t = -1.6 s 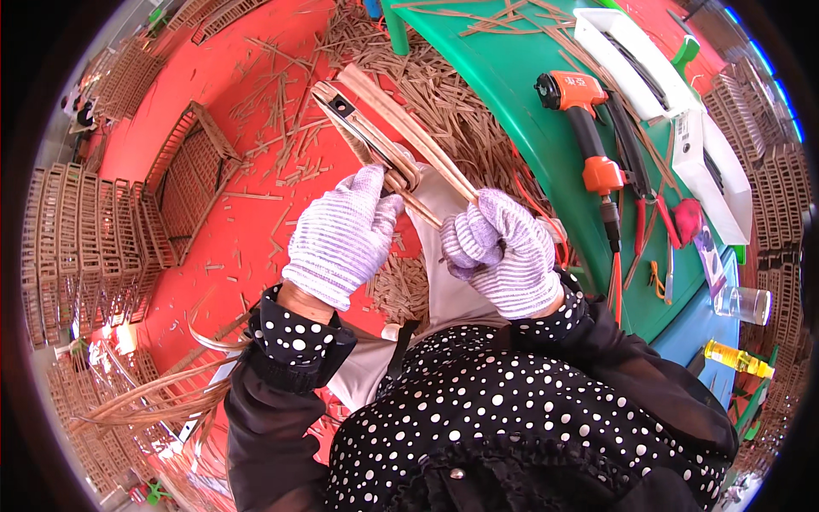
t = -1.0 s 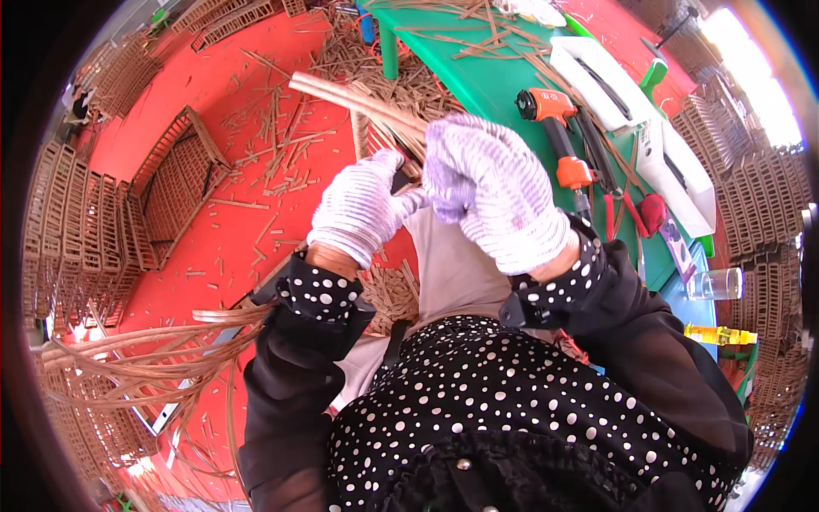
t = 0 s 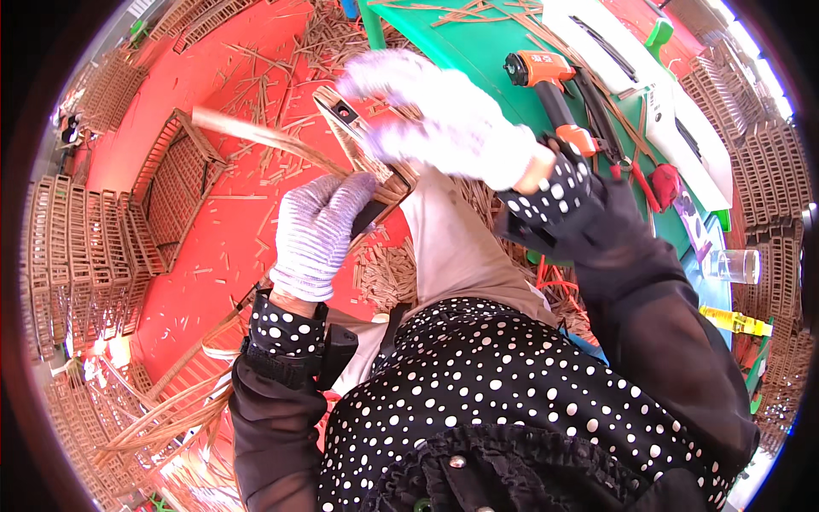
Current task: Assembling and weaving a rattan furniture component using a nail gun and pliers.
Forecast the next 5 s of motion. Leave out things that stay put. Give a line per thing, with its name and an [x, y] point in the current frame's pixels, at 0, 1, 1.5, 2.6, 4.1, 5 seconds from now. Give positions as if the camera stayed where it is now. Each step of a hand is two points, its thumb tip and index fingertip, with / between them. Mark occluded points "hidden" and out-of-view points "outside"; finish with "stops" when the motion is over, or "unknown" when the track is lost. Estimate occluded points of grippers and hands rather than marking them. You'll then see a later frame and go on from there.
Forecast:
woven rattan shelf with black metal frame: [377, 186] [364, 199] [355, 189] [353, 191] [339, 207] [371, 196]
tan rattan binding strip: [269, 138] [318, 125] hidden [365, 176] [342, 201] [305, 159]
left hand: [366, 178]/[373, 194] [377, 202]/[372, 182] [356, 218]/[353, 204] [339, 159]/[346, 146] [332, 236]/[303, 180] [352, 189]/[354, 191]
right hand: [368, 143]/[350, 101] [409, 205]/[386, 183] [388, 176]/[376, 167] [379, 194]/[361, 164] [367, 210]/[361, 178] [439, 139]/[451, 84]

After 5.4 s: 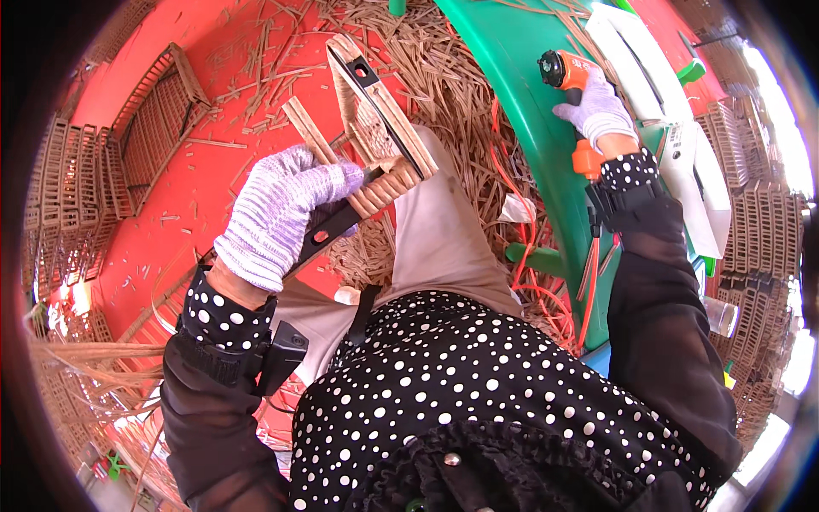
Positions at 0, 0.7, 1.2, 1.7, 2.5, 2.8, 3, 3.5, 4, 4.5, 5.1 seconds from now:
woven rattan shelf with black metal frame: [371, 192] [379, 197] [384, 202] [391, 201] [373, 198] [380, 200] [383, 204] [374, 188] [381, 181] [347, 190] [354, 200]
orange pneumatic nail gun: [576, 83] [656, 93] [621, 227] [572, 238] [503, 235] [614, 108] [594, 64] [557, 47] stops
red-handled cutting pliers: [618, 225] [618, 225] [618, 225] [618, 225] [618, 225] [618, 225] [618, 225] [618, 225] [626, 202] [592, 138] [439, 168]
tan rattan binding strip: [310, 131] [316, 136] [331, 132] [348, 125] [322, 130] [287, 171] [399, 236] [377, 222] [354, 208] [333, 156] [340, 185]
left hand: [351, 169]/[352, 177] [358, 169]/[361, 175] [379, 170]/[368, 183] [376, 200]/[374, 184] [377, 167]/[371, 182] [350, 199]/[361, 193] [336, 249]/[370, 205] [357, 208]/[354, 198] [339, 223]/[324, 215] [313, 173]/[309, 153] [330, 179]/[325, 160]
right hand: [560, 107]/[596, 72] [656, 121]/[635, 101] [591, 321]/[575, 287] [570, 318]/[555, 248] [549, 308]/[519, 218] [595, 169]/[587, 124] [580, 96]/[582, 71] [594, 68]/[591, 56] [611, 211]/[644, 193] [593, 162]/[597, 119] [489, 171]/[445, 117]

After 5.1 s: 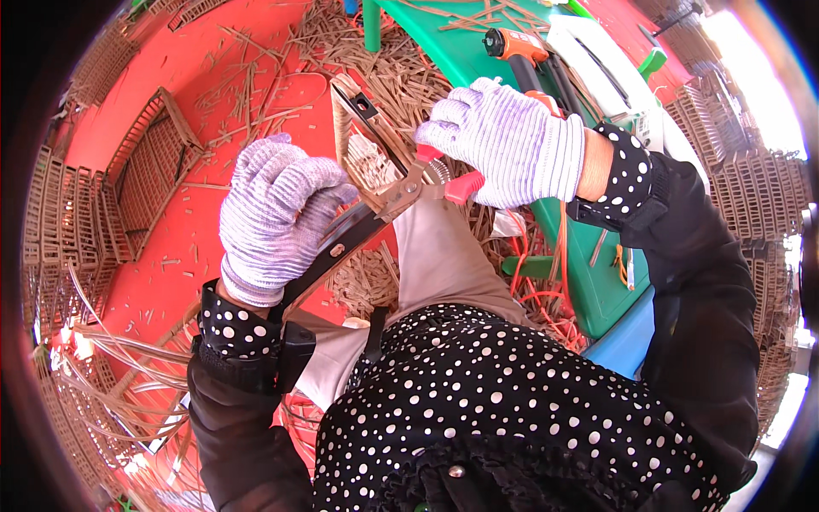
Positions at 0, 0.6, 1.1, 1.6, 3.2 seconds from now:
woven rattan shelf with black metal frame: [365, 211] [365, 196] [366, 204] [351, 201] [295, 207]
orange pneumatic nail gun: [522, 59] [522, 59] [522, 59] [522, 59] [526, 125]
red-handled cutting pliers: [435, 177] [442, 173] [515, 150] [630, 212] hidden
tan rattan binding strip: [352, 198] [337, 120] [321, 144] hidden hidden
left hand: [341, 195]/[339, 177] [323, 154]/[343, 160] [317, 170]/[328, 171] [295, 195]/[299, 202] [324, 215]/[338, 226]
right hand: [476, 180]/[433, 136] [437, 238]/[444, 156] [493, 188]/[509, 171] [606, 222]/[631, 220] [536, 198]/[536, 184]

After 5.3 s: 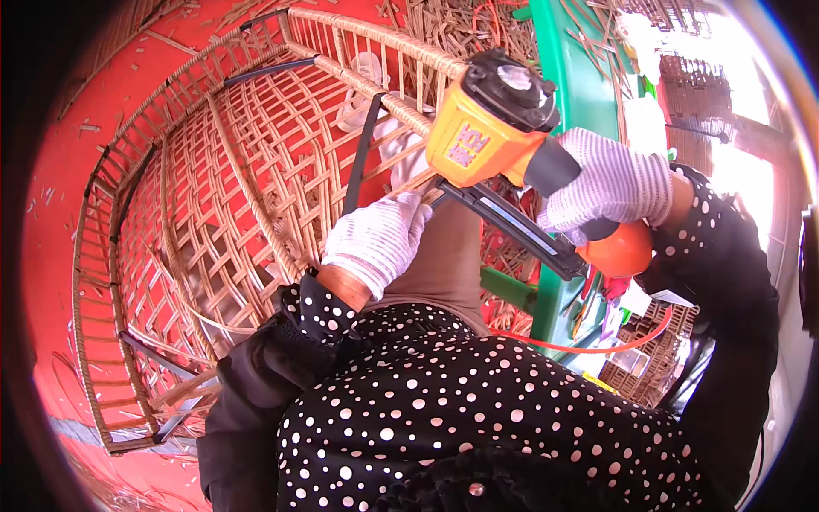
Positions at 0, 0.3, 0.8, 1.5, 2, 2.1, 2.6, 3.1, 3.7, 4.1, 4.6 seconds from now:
woven rattan shelf with black metal frame: [243, 211] [240, 216] [241, 216] [230, 214] [235, 70] [225, 55] [233, 151] stops
orange pneumatic nail gun: [505, 141] [496, 138] [487, 130] [534, 123] [625, 198] [620, 195] [617, 170] [628, 183] [620, 179] [615, 176] [603, 150]
left hand: [423, 209]/[408, 207] [419, 212]/[407, 202] [422, 210]/[410, 200] [415, 221]/[398, 208] [338, 137]/[337, 108] [337, 128]/[326, 101] [350, 244]/[357, 217] [336, 251]/[329, 247] [328, 231]/[322, 232] [362, 220]/[358, 215] [113, 281]/[113, 284]
right hand: [542, 227]/[540, 211] [544, 226]/[541, 206] [537, 210]/[536, 197] [579, 198]/[578, 191] [608, 224]/[617, 209] [608, 217]/[630, 198] [602, 185]/[630, 175] [608, 205]/[628, 196] [610, 199]/[624, 196] [603, 191]/[628, 183] [590, 165]/[619, 161]

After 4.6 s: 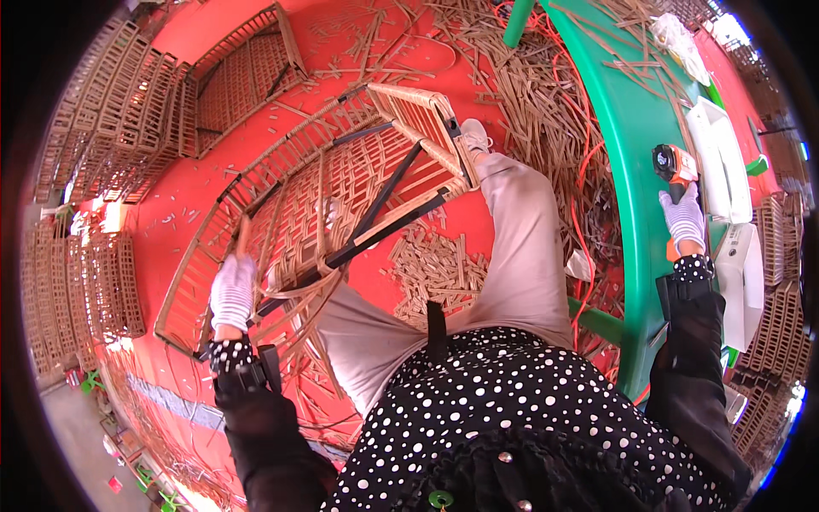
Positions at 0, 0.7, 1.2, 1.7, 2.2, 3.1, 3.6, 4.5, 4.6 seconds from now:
woven rattan shelf with black metal frame: [314, 205] [373, 195] [344, 228] [331, 238] [326, 245] [319, 250] [316, 247] [356, 201] [353, 193]
orange pneumatic nail gun: [674, 173] [680, 173] [578, 163] [344, 234] [307, 299] [301, 312] [299, 312] [642, 131] [633, 128]
short rattan strip: [243, 237] [351, 259] [318, 302] [338, 327] [351, 324] [346, 329] hidden hidden hidden
left hand: [253, 266]/[253, 270] [335, 263]/[332, 257] [308, 321]/[328, 316] [332, 338]/[334, 325] [341, 337]/[339, 329] [343, 336]/[339, 330] [355, 332]/[350, 327] [342, 315]/[336, 317] [340, 316]/[334, 320]
right hand: [665, 193]/[694, 181] [673, 191]/[693, 175] [620, 202]/[611, 193] [387, 270]/[401, 253] [350, 330]/[363, 323] [339, 338]/[356, 331] [337, 333]/[352, 324] [637, 172]/[653, 156] [634, 167]/[653, 152]

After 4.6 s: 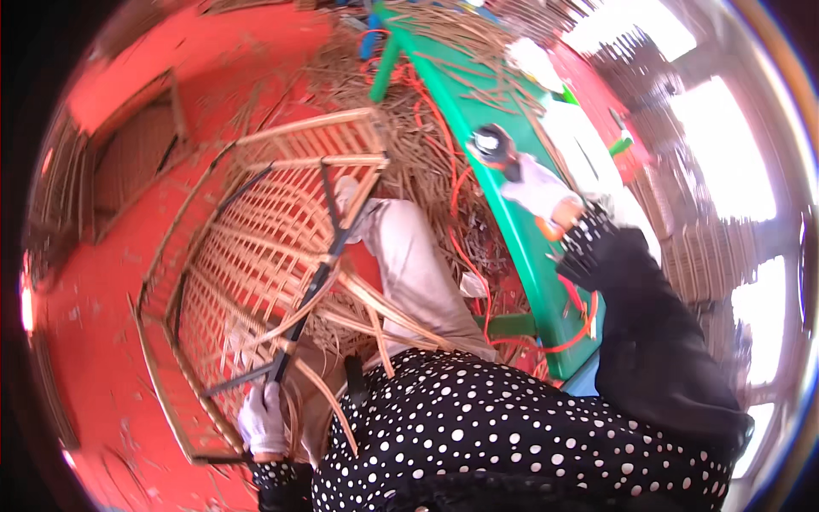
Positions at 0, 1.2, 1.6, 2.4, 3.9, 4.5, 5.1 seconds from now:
woven rattan shelf with black metal frame: [256, 262] [267, 277] [261, 298] hidden [250, 318] [247, 315] [259, 268]
orange pneumatic nail gun: [499, 156] [523, 157] stops
red-handled cutting pliers: [572, 294] [572, 291] [391, 344] [279, 395] [298, 464] [301, 454] [364, 246]
left hand: [272, 384]/[267, 389] [276, 398]/[261, 389] [285, 399]/[273, 391] unknown
right hand: [504, 189]/[519, 171] [578, 300]/[587, 278] [454, 308]/[435, 267] [354, 358]/[338, 318] [310, 417]/[335, 422] [297, 424]/[319, 433] [374, 269]/[387, 247]

